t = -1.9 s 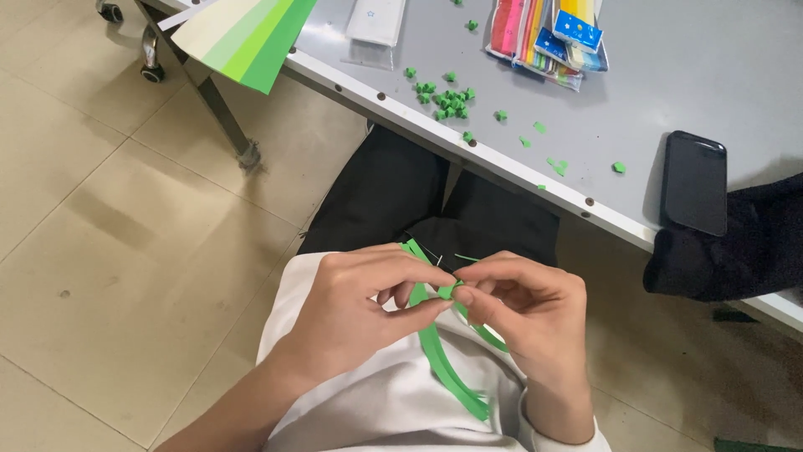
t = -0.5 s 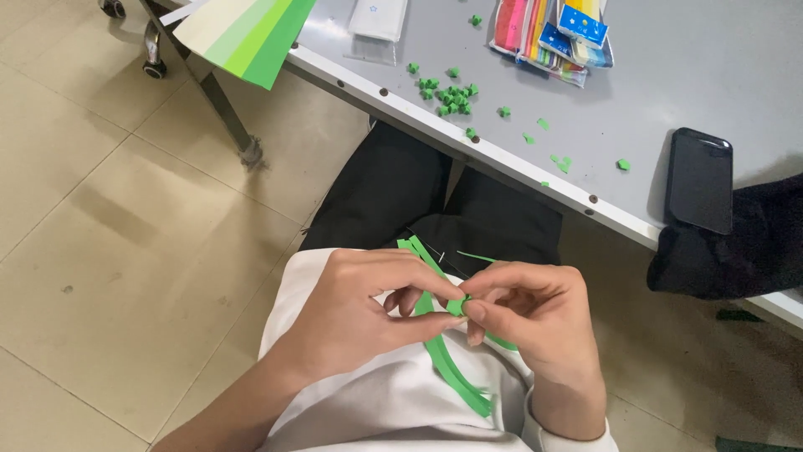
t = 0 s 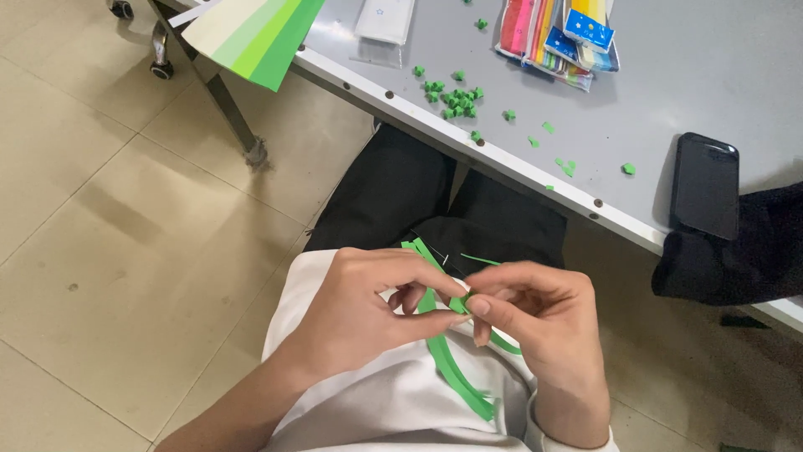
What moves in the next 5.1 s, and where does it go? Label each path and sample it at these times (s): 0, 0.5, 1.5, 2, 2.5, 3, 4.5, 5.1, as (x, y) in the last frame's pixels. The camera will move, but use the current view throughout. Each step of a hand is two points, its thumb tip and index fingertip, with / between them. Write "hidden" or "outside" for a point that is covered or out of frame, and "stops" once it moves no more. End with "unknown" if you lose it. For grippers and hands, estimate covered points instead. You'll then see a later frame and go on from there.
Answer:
green folded paper star: (460, 304) (459, 309) (465, 318) (461, 311) (465, 311) (466, 310) (481, 286) (466, 275)
left hand: (466, 315)/(461, 296) (463, 315)/(458, 308) (466, 326)/(466, 321) (467, 320)/(461, 313) (470, 327)/(466, 307) (472, 328)/(478, 305) (473, 284)/(485, 293) (478, 291)/(479, 268)
right hand: (468, 304)/(469, 286) (467, 311)/(467, 300) (476, 331)/(475, 309) (467, 318)/(473, 302) (480, 314)/(476, 304) (470, 313)/(471, 291) (479, 300)/(479, 260) (490, 269)/(481, 289)

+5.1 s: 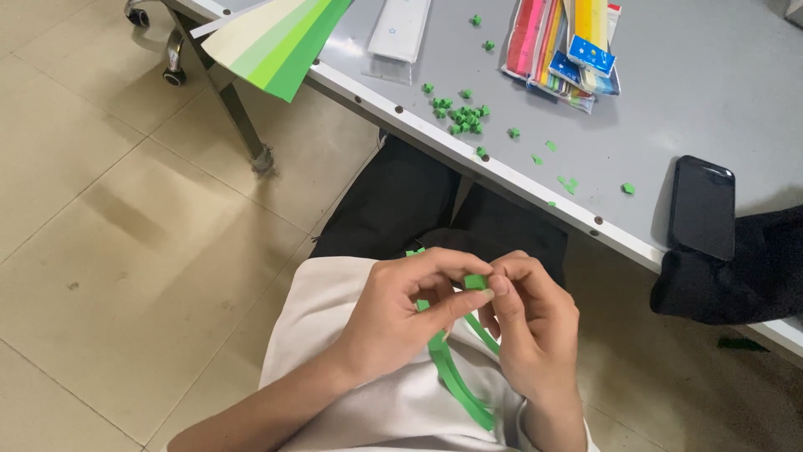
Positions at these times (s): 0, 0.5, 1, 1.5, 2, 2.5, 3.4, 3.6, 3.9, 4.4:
green folded paper star: (474, 282) (475, 298) (460, 313) (467, 316) (459, 281) (452, 249) (466, 253) (467, 265) (473, 290) (481, 304)
left hand: (485, 299)/(487, 276) (485, 313)/(484, 289) (468, 333)/(458, 310) (475, 333)/(474, 310) (476, 291)/(465, 317) (451, 243)/(443, 276) (456, 262)/(455, 229) (475, 284)/(470, 251) (476, 312)/(475, 277) (484, 323)/(489, 293)
right hand: (497, 278)/(488, 298) (497, 290)/(489, 306) (486, 307)/(475, 313) (483, 310)/(479, 319) (483, 300)/(472, 309) (505, 285)/(491, 299) (481, 248)/(471, 271) (483, 258)/(477, 284) (496, 289)/(484, 291) (494, 314)/(496, 307)

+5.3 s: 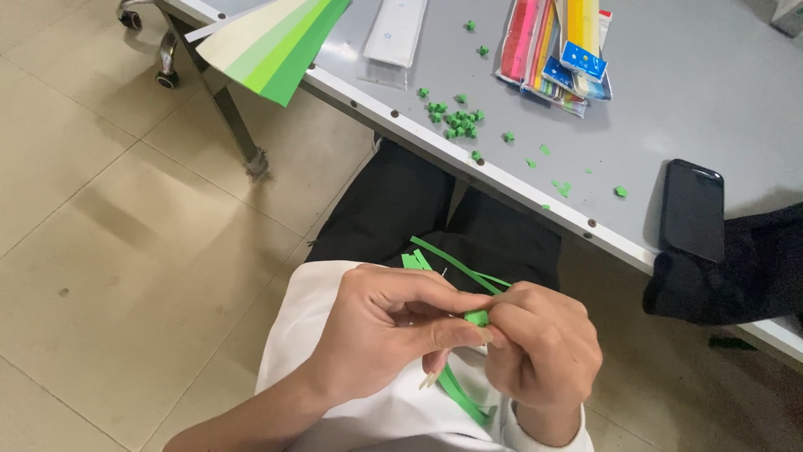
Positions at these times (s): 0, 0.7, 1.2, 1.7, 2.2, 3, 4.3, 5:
green folded paper star: (477, 318) (481, 314) (488, 318) (484, 324) (488, 330) stops
left hand: (478, 340)/(484, 307) (481, 331)/(478, 306) (487, 335)/(493, 311) (484, 346)/(479, 315) (486, 354)/(477, 322) (485, 337)/(477, 316) (484, 343)/(488, 316) (485, 339)/(489, 319)
right hand: (492, 334)/(493, 322) (503, 326)/(497, 308) (504, 328)/(502, 323) (501, 337)/(498, 319) (495, 346)/(501, 341) (507, 330)/(504, 309) (511, 341)/(505, 318) (523, 311)/(510, 327)

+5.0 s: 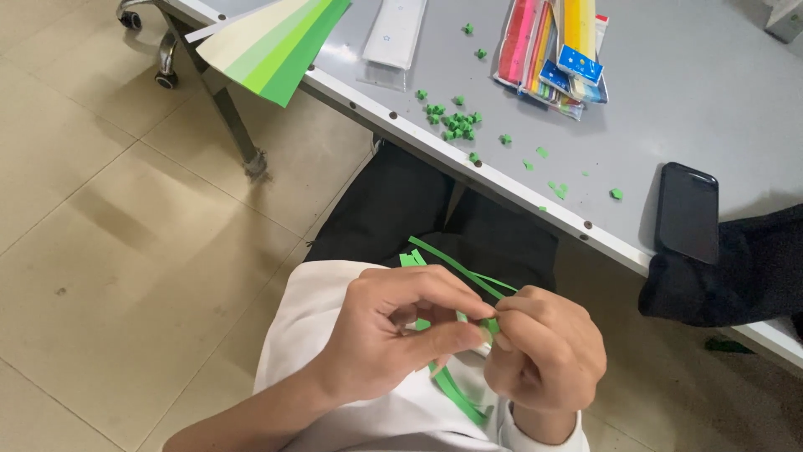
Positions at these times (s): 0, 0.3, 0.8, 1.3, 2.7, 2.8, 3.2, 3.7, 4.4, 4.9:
green folded paper star: (489, 325) (483, 317) (479, 298) (472, 253) (555, 187) stops
single green paper strip: (458, 265) (458, 265) (458, 265) (458, 265) (458, 265) (458, 265) (444, 263) (444, 289) (447, 237) (467, 293)
bundle of green paper strips: (444, 379) (444, 379) (444, 379) (444, 379) (419, 335) (417, 335) (414, 338) (434, 382) stops
left hand: (482, 337)/(485, 318) (476, 322)/(487, 305) (473, 305)/(479, 291) (441, 249)/(457, 269) (430, 308)/(423, 295) (429, 301)/(419, 293) (435, 277)/(421, 285) (451, 265)/(447, 288) (426, 245)/(429, 255) (453, 320)/(449, 316)
right hand: (519, 310)/(506, 326) (514, 332)/(508, 312) (470, 322)/(496, 296) (479, 257)/(467, 253) (491, 228)/(493, 217) (442, 270)/(452, 249) (449, 258)/(447, 261) (466, 257)/(468, 269) (458, 270)/(459, 277) (501, 246)/(489, 246)

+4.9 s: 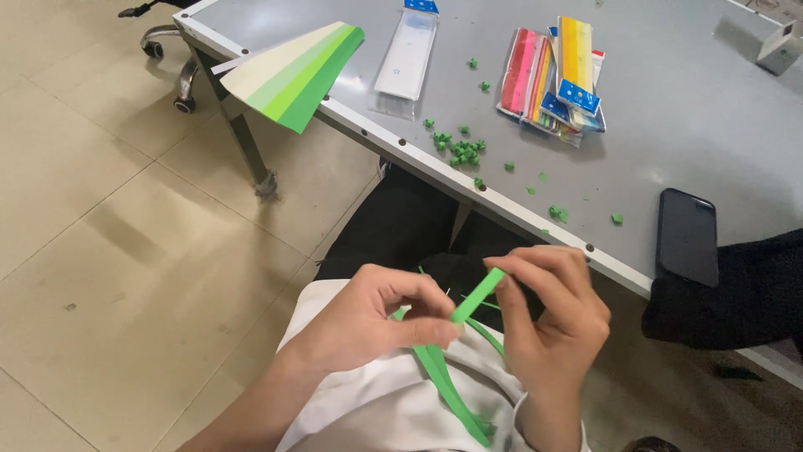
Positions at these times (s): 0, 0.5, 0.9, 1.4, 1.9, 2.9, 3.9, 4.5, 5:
left hand: (458, 334)/(454, 331) (439, 312)/(453, 308) (447, 337)/(455, 329) (490, 299)/(484, 272) (467, 281)/(472, 259) (453, 288)/(471, 270) (461, 301)/(474, 302) (452, 304)/(469, 299) (483, 292)/(455, 268)
right hand: (502, 265)/(491, 265) (469, 313)/(427, 351) (467, 314)/(452, 337) (485, 286)/(475, 284) (478, 281)/(477, 277) (468, 292)/(467, 279) (476, 282)/(479, 288) (469, 293)/(413, 289) (479, 282)/(474, 279)

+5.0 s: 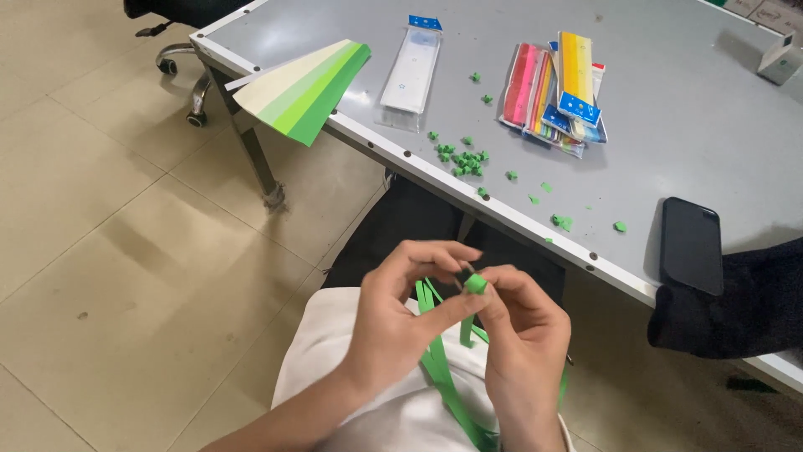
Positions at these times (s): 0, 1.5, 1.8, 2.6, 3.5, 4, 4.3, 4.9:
single green paper strip: (470, 304) (480, 328) (480, 336) (472, 336) (488, 312) (488, 298) (479, 290) (470, 290)
left hand: (482, 297)/(455, 274) (481, 305)/(484, 279) (481, 309)/(494, 285) (463, 298)/(469, 300) (480, 305)/(485, 343) (476, 301)/(472, 311) (476, 300)/(469, 301) (469, 293)/(469, 293)
right hand: (479, 287)/(474, 285) (491, 284)/(484, 290) (494, 295)/(478, 284) (499, 308)/(478, 300) (494, 310)/(494, 305) (501, 300)/(494, 304) (495, 290)/(493, 303) (496, 291)/(489, 294)

